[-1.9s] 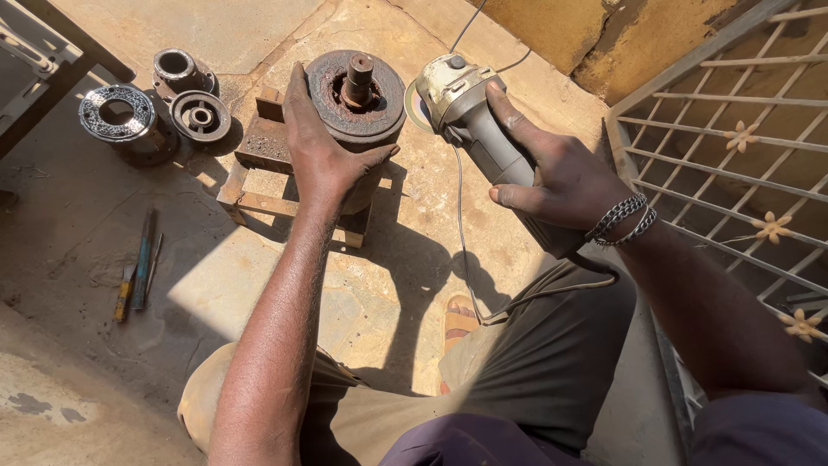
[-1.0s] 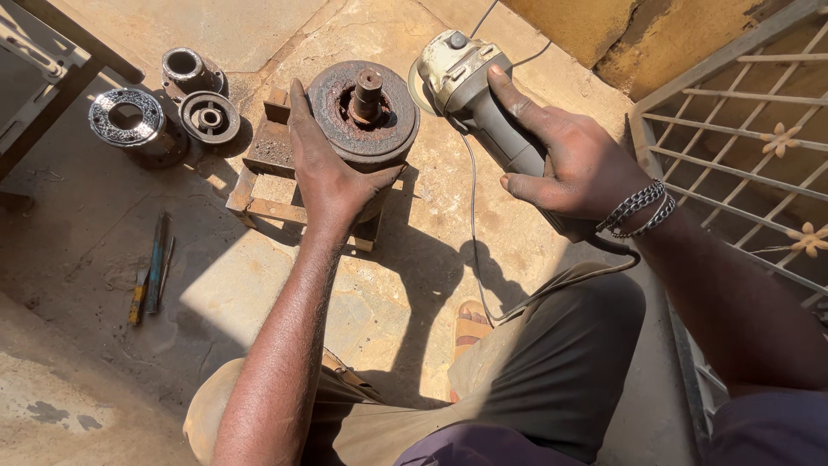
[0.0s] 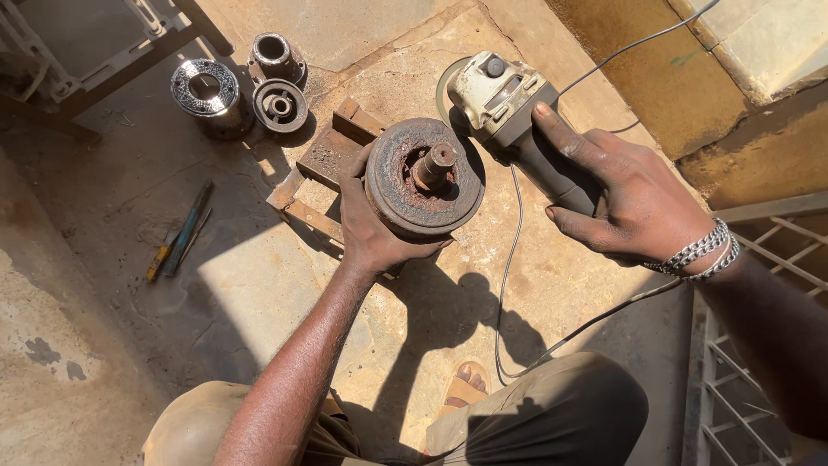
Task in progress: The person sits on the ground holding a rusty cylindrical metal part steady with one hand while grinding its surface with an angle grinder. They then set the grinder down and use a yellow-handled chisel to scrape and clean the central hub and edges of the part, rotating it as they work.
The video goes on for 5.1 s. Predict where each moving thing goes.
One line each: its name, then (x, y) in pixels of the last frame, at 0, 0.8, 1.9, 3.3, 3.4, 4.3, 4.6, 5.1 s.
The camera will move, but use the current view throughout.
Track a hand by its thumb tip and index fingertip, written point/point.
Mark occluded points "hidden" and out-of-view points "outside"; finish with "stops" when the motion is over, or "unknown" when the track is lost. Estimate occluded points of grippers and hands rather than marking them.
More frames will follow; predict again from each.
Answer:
grey angle grinder: (543, 155) (497, 105) (587, 213) (567, 334) (577, 321) (546, 194) (579, 251) (625, 281)
left hand: (448, 238)/(372, 146) (446, 236)/(367, 150) (447, 233)/(367, 155) (441, 244)/(367, 160) (444, 244)/(366, 161) (441, 241)/(368, 158) (442, 245)/(361, 156) (470, 171)/(415, 143)
right hand: (552, 216)/(541, 108) (526, 159)/(481, 72) (606, 273)/(594, 159) (564, 398)/(581, 255) (570, 384)/(588, 242) (539, 240)/(552, 124) (570, 306)/(595, 193) (601, 326)/(677, 232)

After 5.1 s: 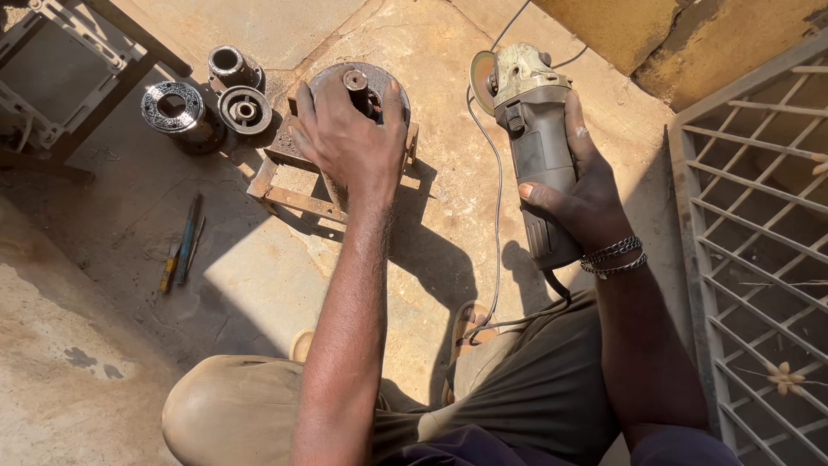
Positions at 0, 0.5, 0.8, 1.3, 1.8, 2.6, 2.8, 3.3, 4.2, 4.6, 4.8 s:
rusty metal cylinder with shaft: (362, 129) (372, 144) (363, 149) (356, 157) (353, 153) (364, 145) (364, 147) (364, 151) (362, 147) (359, 157) (357, 164)
grey angle grinder: (537, 149) (542, 152) (521, 165) (497, 165) (479, 160) (479, 107) (480, 111) (477, 97) (491, 106) (446, 75) (471, 103)
left hand: (392, 95)/(338, 82) (388, 76)/(361, 76) (388, 88)/(359, 64) (370, 75)/(353, 77) (368, 78)/(346, 76) (363, 70)/(346, 78) stops
right hand: (523, 191)/(571, 94) (530, 194)/(574, 100) (513, 214)/(547, 108) (500, 213)/(508, 94) (484, 213)/(471, 90) (485, 158)/(458, 44) (490, 164)/(468, 48) (484, 152)/(461, 38) (508, 157)/(474, 46) (458, 124)/(423, 18) (477, 154)/(458, 41)

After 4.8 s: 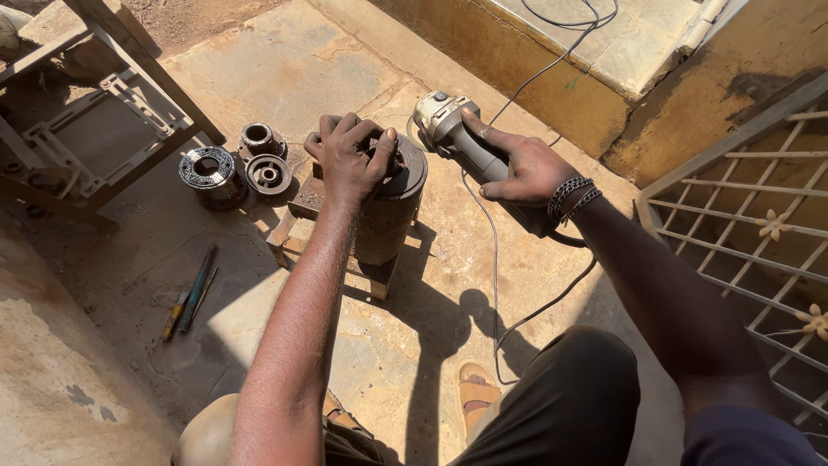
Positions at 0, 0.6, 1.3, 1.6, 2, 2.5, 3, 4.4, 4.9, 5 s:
rusty metal cylinder with shaft: (386, 201) (395, 217) (380, 195) (396, 192) (391, 192) (386, 196) (385, 194) (389, 187) stops
grey angle grinder: (480, 155) (515, 208) (505, 151) (514, 157) (510, 173) (504, 187) (481, 152) (467, 132) (498, 162) (507, 175)
right hand: (484, 194)/(470, 111) (526, 248)/(500, 157) (502, 188)/(515, 102) (517, 200)/(517, 109) (509, 213)/(501, 123) (513, 224)/(494, 136) (491, 191)/(462, 111) (478, 169)/(450, 90) (504, 202)/(483, 119) (515, 216)/(495, 132)

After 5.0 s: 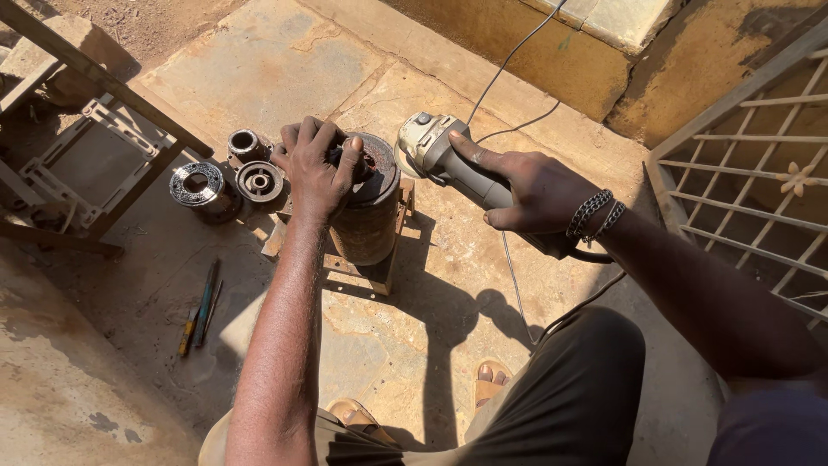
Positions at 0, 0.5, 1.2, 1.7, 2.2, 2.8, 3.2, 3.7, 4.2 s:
rusty metal cylinder with shaft: (364, 201) (366, 206) (363, 204) (359, 201) (359, 195) (345, 181) (334, 180) (337, 189) (344, 196)
grey angle grinder: (476, 177) (522, 202) (481, 188) (467, 168) (408, 126) (403, 114) (367, 116) (444, 140) (430, 184)
left hand: (361, 141)/(341, 138) (371, 134)/(348, 144) (374, 146)/(354, 143) (359, 142)/(346, 144) (354, 142)/(344, 142) (281, 157)/(250, 153) (280, 161)/(240, 160) (309, 163)/(290, 147) (387, 212)/(284, 166)
right hand: (489, 220)/(457, 132) (530, 243)/(523, 157) (489, 229)/(468, 135) (480, 212)/(452, 121) (429, 162)/(390, 98) (432, 158)/(384, 88) (403, 151)/(352, 90) (466, 183)/(437, 104) (449, 226)/(416, 139)

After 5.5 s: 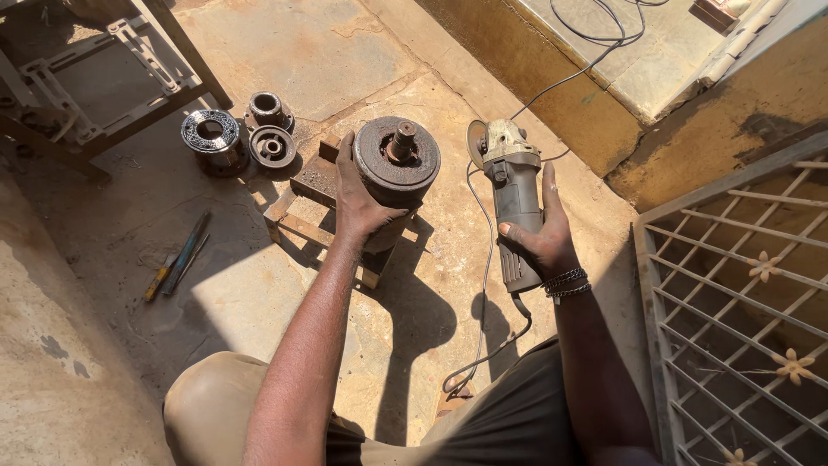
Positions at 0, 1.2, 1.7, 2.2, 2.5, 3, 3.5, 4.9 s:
rusty metal cylinder with shaft: (391, 176) (410, 182) (408, 182) (399, 175) (397, 166) (394, 169) (395, 167) (376, 173)
grey angle grinder: (514, 201) (564, 209) (535, 211) (493, 225) (467, 239) (461, 229) (466, 236) (441, 262)
left hand: (424, 197)/(343, 123) (435, 203)/(363, 122) (432, 205)/(361, 129) (404, 206)/(357, 140) (399, 206)/(352, 140) (408, 206)/(347, 151) (405, 205)/(347, 150) (396, 211)/(378, 157)
right hand: (500, 228)/(545, 161) (596, 204)/(555, 196) (548, 203)/(517, 204) (509, 213)/(475, 203) (479, 219)/(444, 216) (471, 215)/(438, 208) (469, 221)/(437, 226) (410, 103)/(403, 78)

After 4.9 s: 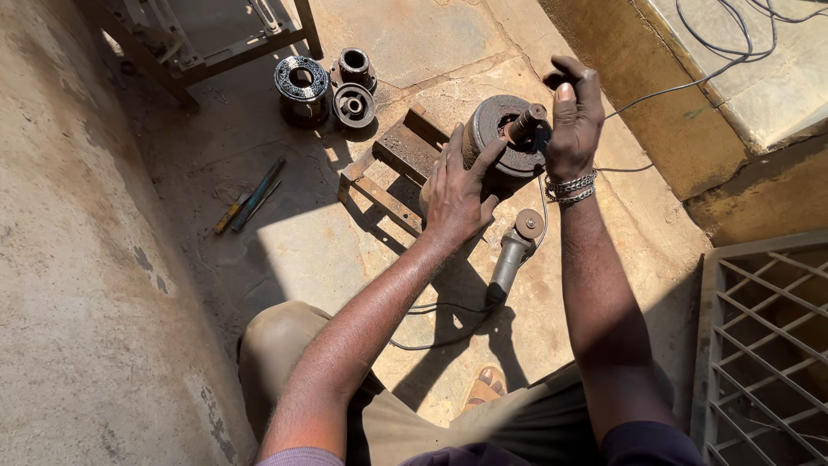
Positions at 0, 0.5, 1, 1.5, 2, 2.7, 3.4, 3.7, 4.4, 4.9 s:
rusty metal cylinder with shaft: (490, 153) (485, 164) (476, 158) (462, 132) (461, 124) (469, 132) hidden hidden (527, 120) (523, 137)
yellow-handled chisel: (230, 214) (230, 214) (230, 214) (230, 214) (230, 214) (230, 214) (234, 207) (236, 205) (395, 169) (645, 209)
left hand: (496, 195)/(503, 136) (426, 277)/(391, 224) (429, 177)/(404, 139) (342, 129)/(337, 103) (370, 121)/(346, 87) (352, 130)/(347, 98) (250, 174)/(237, 169) (243, 195)/(227, 187) (413, 166)/(411, 167) (525, 192)/(511, 116)
right hand: (561, 85)/(556, 57) (572, 96)/(558, 63) (526, 97)/(516, 91) (511, 97)/(509, 98) (521, 105)/(521, 114) (532, 117)/(532, 123) unknown

